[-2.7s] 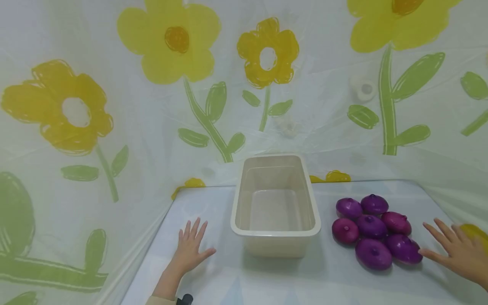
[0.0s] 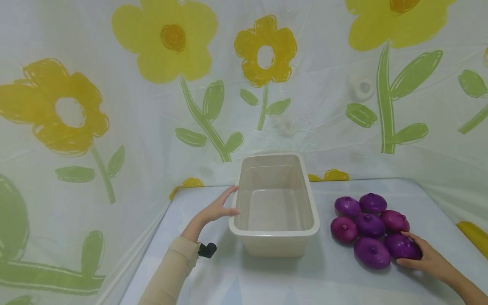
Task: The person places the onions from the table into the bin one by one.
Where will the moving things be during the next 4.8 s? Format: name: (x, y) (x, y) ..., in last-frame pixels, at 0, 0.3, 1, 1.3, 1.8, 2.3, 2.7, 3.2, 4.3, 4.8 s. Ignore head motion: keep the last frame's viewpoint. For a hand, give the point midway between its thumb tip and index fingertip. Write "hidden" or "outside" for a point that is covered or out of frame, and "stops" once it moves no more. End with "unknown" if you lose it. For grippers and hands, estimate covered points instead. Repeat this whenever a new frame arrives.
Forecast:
purple onion: (403, 247) (405, 244) (414, 213) (406, 194) (386, 167) (348, 154) (315, 153) (285, 157) (254, 228) (254, 228)
right hand: (403, 245) (407, 243) (412, 212) (404, 193) (385, 165) (346, 153) (313, 152) (283, 156) (277, 159) (302, 161)

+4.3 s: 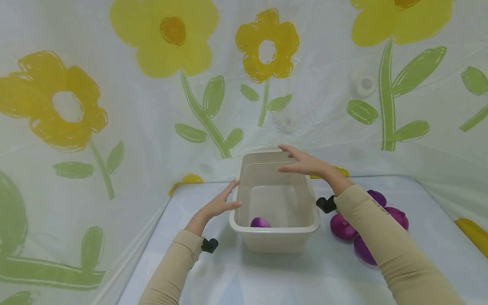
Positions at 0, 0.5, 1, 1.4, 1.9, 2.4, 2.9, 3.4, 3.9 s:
purple onion: (364, 251) (364, 251) (364, 251) (364, 251) (364, 251) (364, 251) (369, 248) (370, 248) (376, 235)
right hand: (278, 156) (303, 158) (337, 181) (363, 204) (378, 230) (380, 244) (373, 247) (375, 245) (380, 232)

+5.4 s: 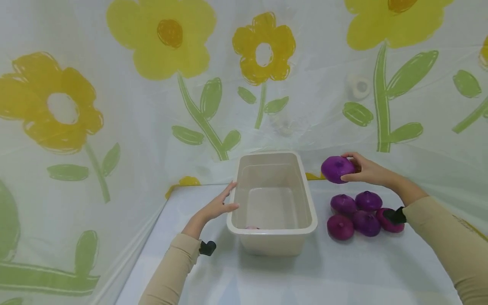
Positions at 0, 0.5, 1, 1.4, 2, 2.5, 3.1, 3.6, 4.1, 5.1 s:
purple onion: (338, 169) (314, 162) (281, 208) stops
reddish-purple onion: (340, 227) (340, 227) (340, 227) (340, 227) (340, 227) (337, 228) (336, 229) (338, 226) (342, 207) (336, 171)
right hand: (341, 168) (316, 161) (294, 159) (317, 163) (330, 209) (330, 225) (333, 229) (335, 225) (339, 206) (332, 167)

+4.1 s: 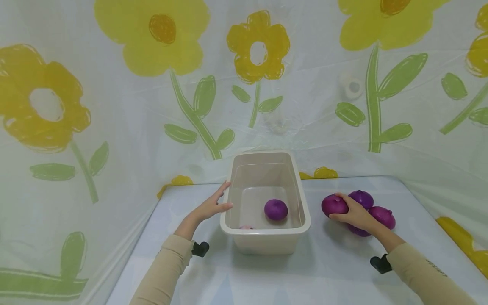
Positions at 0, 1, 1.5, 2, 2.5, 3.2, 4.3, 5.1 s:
reddish-purple onion: (335, 206) (329, 171) (311, 156) (287, 155) (270, 166) (255, 217) stops
purple onion: (360, 230) (360, 230) (360, 230) (360, 230) (360, 230) (360, 230) (360, 230) (356, 218)
right hand: (332, 205) (326, 167) (309, 153) (284, 152) (266, 164) (291, 150) (356, 212) (354, 218)

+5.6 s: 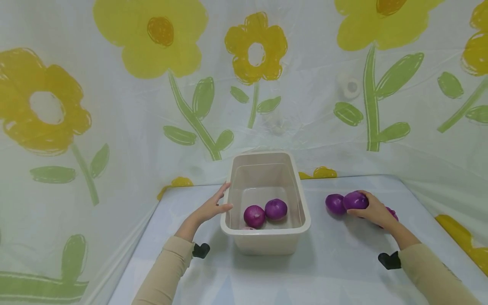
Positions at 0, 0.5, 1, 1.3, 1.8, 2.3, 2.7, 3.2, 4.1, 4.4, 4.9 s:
purple onion: (355, 202) (342, 171) (317, 147) (303, 140) (282, 145) (273, 158) (269, 196) stops
right hand: (354, 201) (340, 169) (315, 146) (301, 140) (280, 143) (268, 154) (273, 152) (308, 152) (370, 184) (378, 198) (383, 212)

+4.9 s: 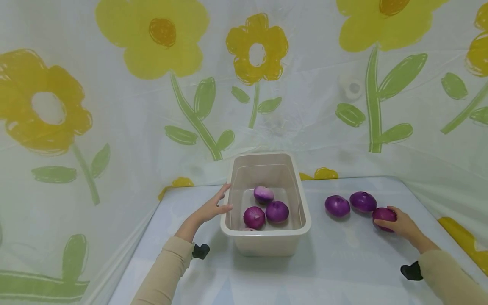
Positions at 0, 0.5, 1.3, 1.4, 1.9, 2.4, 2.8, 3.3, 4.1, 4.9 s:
reddish-purple onion: (385, 219) (384, 217) (386, 195) (384, 191) (367, 169) (341, 153) (314, 152) (285, 156) (269, 225) (269, 225)
right hand: (384, 214) (384, 216) (384, 195) (381, 191) (363, 169) (338, 153) (312, 151) (283, 156) (272, 161) (325, 164)

